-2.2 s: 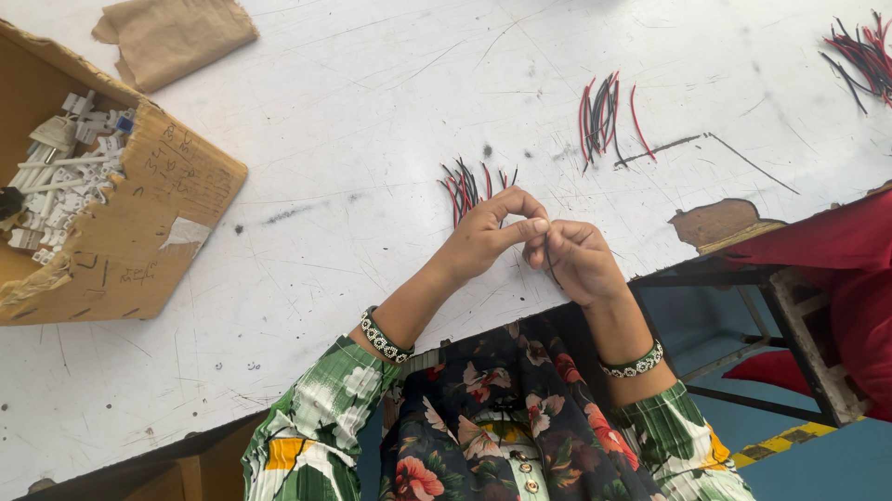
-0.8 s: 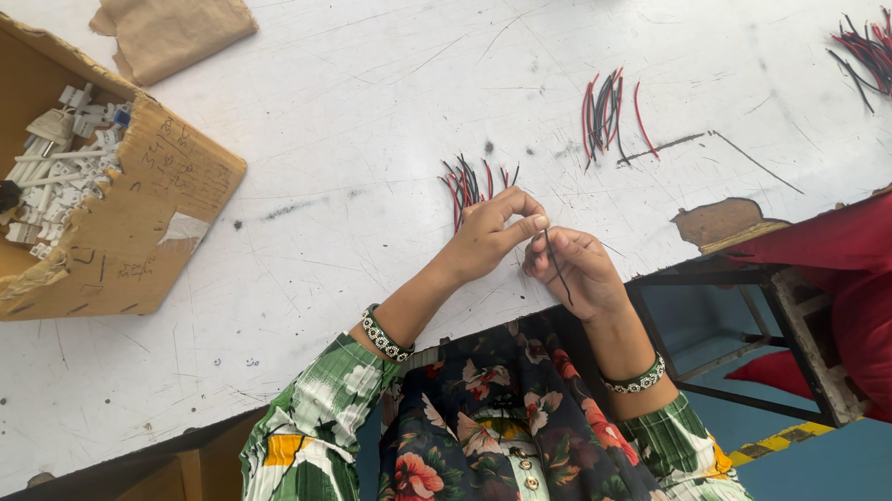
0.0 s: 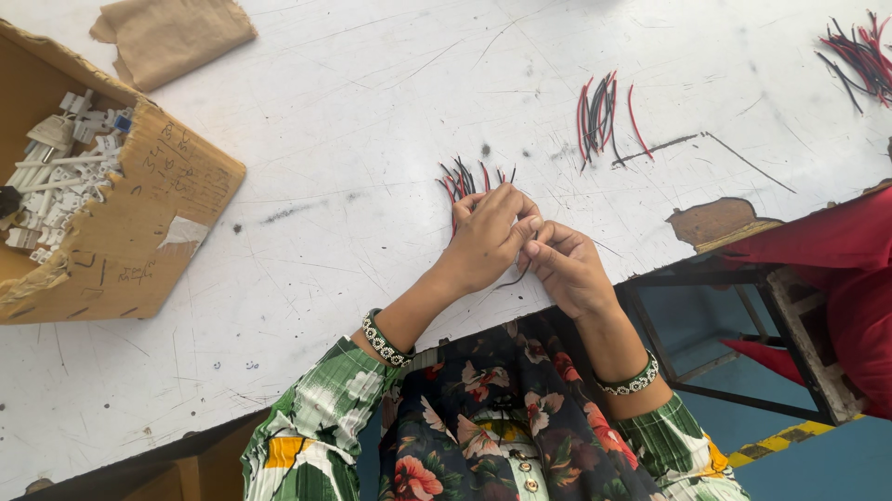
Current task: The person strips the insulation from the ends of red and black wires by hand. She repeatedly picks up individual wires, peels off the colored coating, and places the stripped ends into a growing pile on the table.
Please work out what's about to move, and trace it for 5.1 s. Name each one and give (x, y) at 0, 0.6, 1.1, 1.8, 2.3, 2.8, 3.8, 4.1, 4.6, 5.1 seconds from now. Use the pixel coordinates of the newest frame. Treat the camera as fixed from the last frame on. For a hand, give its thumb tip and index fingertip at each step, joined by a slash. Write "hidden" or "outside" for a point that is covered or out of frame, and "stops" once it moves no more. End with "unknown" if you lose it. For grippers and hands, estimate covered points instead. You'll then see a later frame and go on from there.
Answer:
short black wire: (525, 269) (538, 269) (572, 228) (559, 220) (641, 132) (619, 131) hidden hidden hidden hidden
short black wire: hidden hidden hidden hidden hidden hidden (522, 212) (530, 214) (545, 219) (532, 234)
left hand: (535, 219)/(531, 224) (535, 211)/(535, 213) (558, 260)/(547, 243) (547, 241)/(535, 242) (545, 213)/(528, 208) (500, 167)/(491, 172) (504, 210)/(502, 197) (510, 171)/(504, 156) (508, 175)/(502, 177) (515, 186)/(506, 193)
right hand: (535, 243)/(535, 251) (544, 239)/(541, 249) (594, 207)/(584, 214) (571, 206)/(576, 206) (635, 146)/(633, 137) (617, 117)/(620, 112) (544, 169)/(546, 167) (538, 168)/(528, 166) (527, 191)/(512, 189) (526, 210)/(520, 211)

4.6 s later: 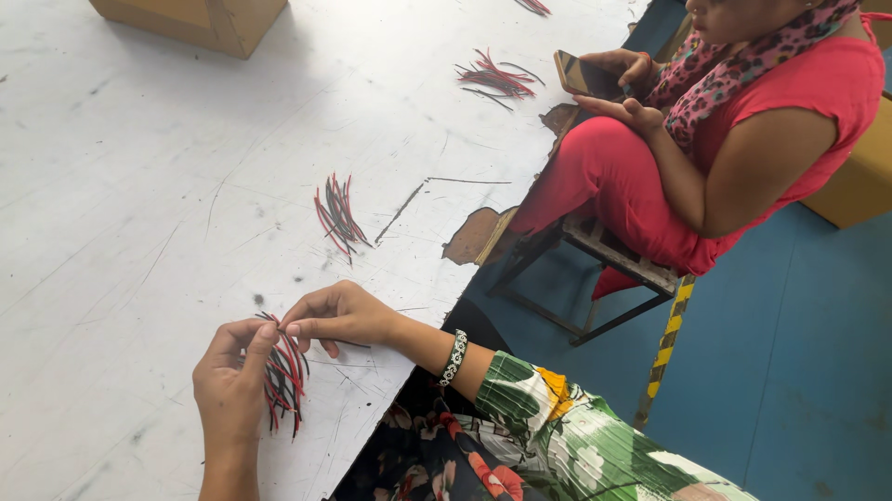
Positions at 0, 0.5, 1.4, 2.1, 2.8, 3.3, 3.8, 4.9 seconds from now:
short black wire: (329, 338) (323, 360) (310, 361) (317, 358) (315, 365) (316, 365) (315, 360) (311, 360)
left hand: (268, 327)/(269, 329) (278, 333)/(279, 341) (270, 339)/(279, 342) (267, 326)/(274, 330) (264, 330)/(277, 337) (254, 331)/(270, 338) (249, 330)/(267, 340) (241, 334)/(253, 347)
right hand: (291, 331)/(284, 334) (301, 346)/(301, 348) (308, 367)/(317, 366) (310, 343)/(304, 358) (302, 363)/(316, 353) (308, 366)/(314, 366) (310, 356)/(310, 363) (308, 353)/(305, 364)

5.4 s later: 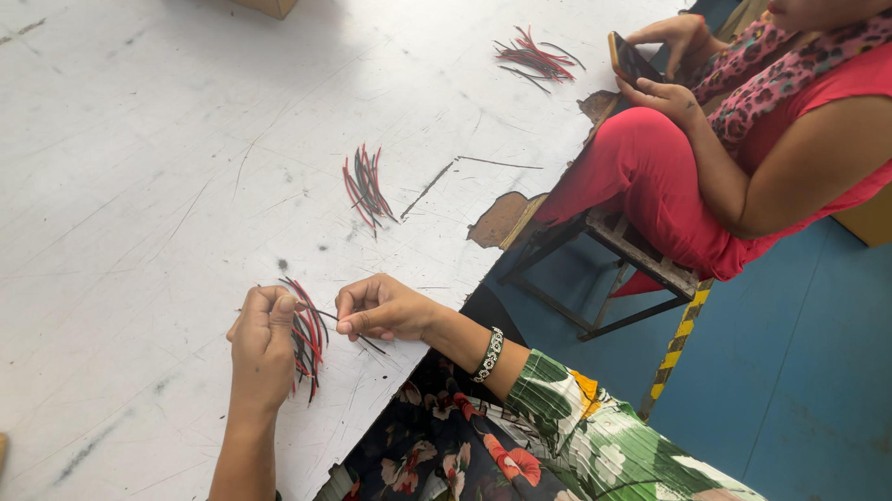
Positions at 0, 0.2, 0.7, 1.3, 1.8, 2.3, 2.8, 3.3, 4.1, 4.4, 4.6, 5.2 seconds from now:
short black wire: (347, 327) (354, 319) (363, 287) (374, 248) (360, 259) (339, 257) (341, 260) (320, 263) (404, 177) (395, 181) (374, 193) hidden
left hand: (286, 295)/(295, 308) (284, 290)/(291, 297) (353, 305)/(354, 303) (354, 306)/(350, 308) (347, 311)/(345, 306) (350, 313)/(348, 313) (349, 315)/(346, 312) (346, 320)/(342, 316) (326, 309)/(327, 309) (316, 308)/(311, 302) (273, 307)/(264, 300) (282, 329)/(270, 326)
right hand: (344, 327)/(349, 327) (351, 319)/(357, 320) (403, 237)/(399, 246) (361, 287)/(364, 280) (355, 292)/(337, 282) (357, 294)/(347, 281) (349, 294)/(336, 284) (348, 298)/(338, 280) (404, 217)/(404, 208) (410, 198)/(417, 192) (379, 206)/(385, 201) (301, 342)/(293, 328)

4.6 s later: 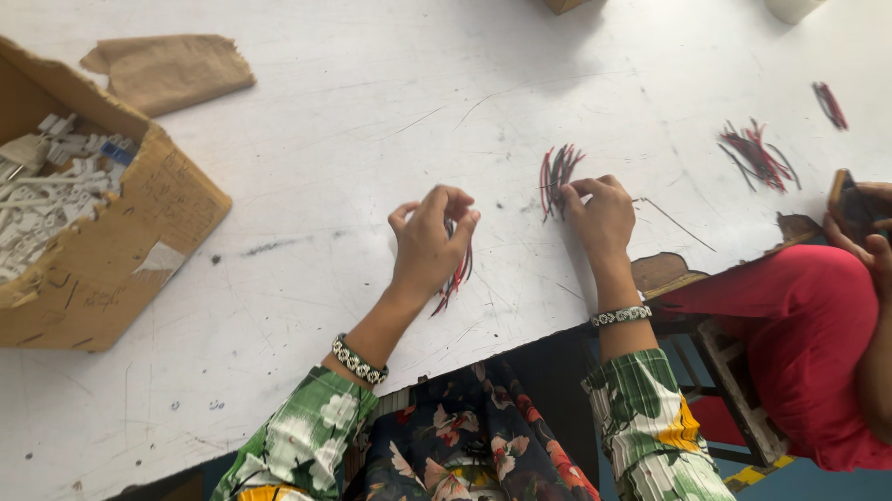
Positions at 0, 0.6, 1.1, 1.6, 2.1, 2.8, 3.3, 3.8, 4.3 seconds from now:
short red wire: hidden (463, 252) (466, 261) (478, 253) (474, 251) (469, 274) (469, 279) stops
left hand: (475, 216)/(470, 207) (457, 239)/(449, 231) (452, 228)/(447, 234) (454, 232)/(449, 236) (458, 231)/(454, 229) (463, 243)/(459, 245) stops
right hand: (567, 189)/(572, 188) (464, 257)/(465, 243) (462, 264)/(469, 255) (478, 256)/(481, 249) (476, 256)/(476, 251) (462, 276)/(478, 282) (469, 277)/(463, 285) (461, 286)/(479, 293) (460, 291)/(466, 296)

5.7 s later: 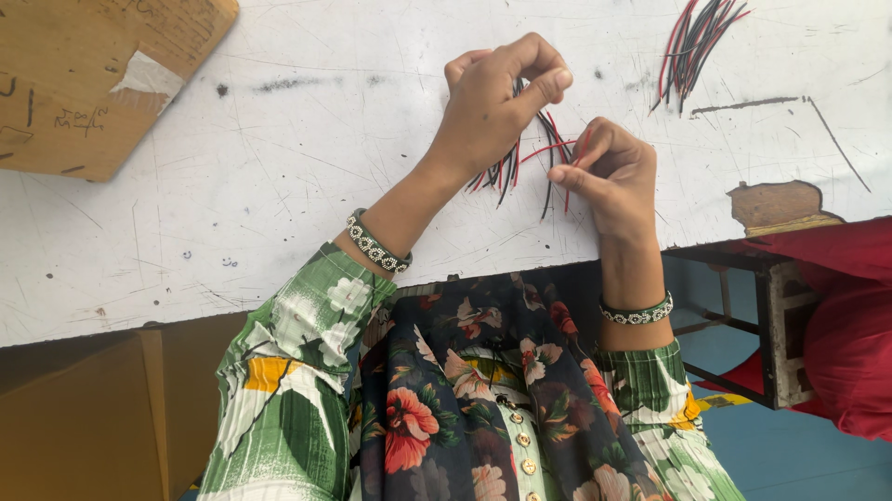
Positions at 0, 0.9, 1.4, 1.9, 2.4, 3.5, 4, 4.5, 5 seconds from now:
short red wire: (576, 161) (655, 109) (653, 103) (658, 105) (670, 112) (660, 102) (665, 111) (738, 67) (705, 49)
left hand: (569, 74)/(564, 84) (584, 143)/(568, 144) (592, 141)/(583, 137) (594, 139)/(585, 138) (595, 135)/(585, 138) (592, 139)/(585, 140) (591, 136)/(584, 138) (587, 113)/(575, 113) (580, 102)/(569, 101)
right hand: (551, 170)/(585, 169) (632, 116)/(635, 115) (620, 123)/(628, 101) (622, 125)/(631, 106) (621, 127)/(633, 99) (620, 122)/(635, 95) (624, 124)/(631, 114) (698, 86)/(728, 65) (691, 72)/(704, 57)

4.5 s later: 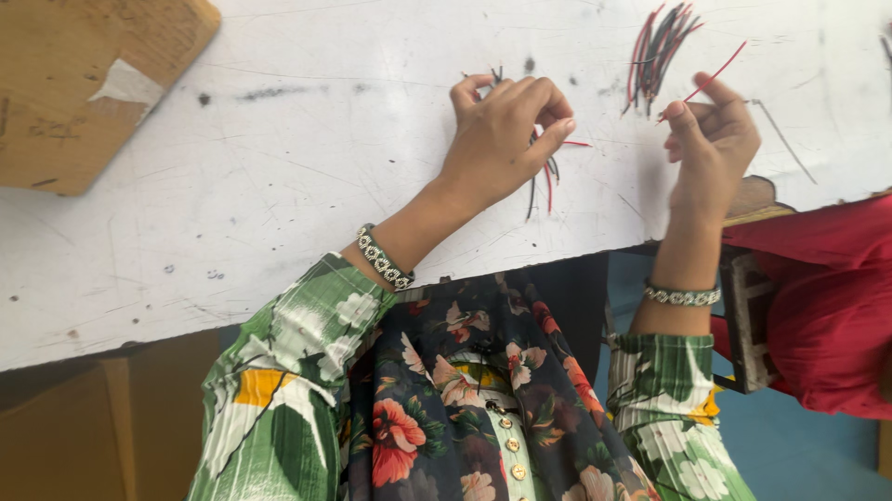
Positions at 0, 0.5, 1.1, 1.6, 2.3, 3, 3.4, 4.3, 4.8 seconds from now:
short red wire: (704, 84) (673, 67) hidden hidden hidden hidden hidden hidden hidden
short red wire: (541, 143) (541, 143) (548, 138) (593, 147) (576, 200) (593, 206) (596, 204) (596, 190) (594, 186)
left hand: (571, 125)/(560, 126) (564, 116)/(554, 115) (552, 120)/(549, 115) (568, 112)/(561, 110) (584, 139)/(576, 140) (585, 133)/(572, 140) (591, 147)/(591, 145) (587, 149)/(578, 153) (581, 135)/(572, 141)
right hand: (669, 101)/(695, 82) (661, 88)/(672, 75) (598, 147)/(606, 145) (592, 153)/(591, 152) (591, 177)/(574, 191) (590, 187)/(599, 194) (593, 180)/(593, 190) (588, 188)/(593, 191) (584, 186)/(575, 195)

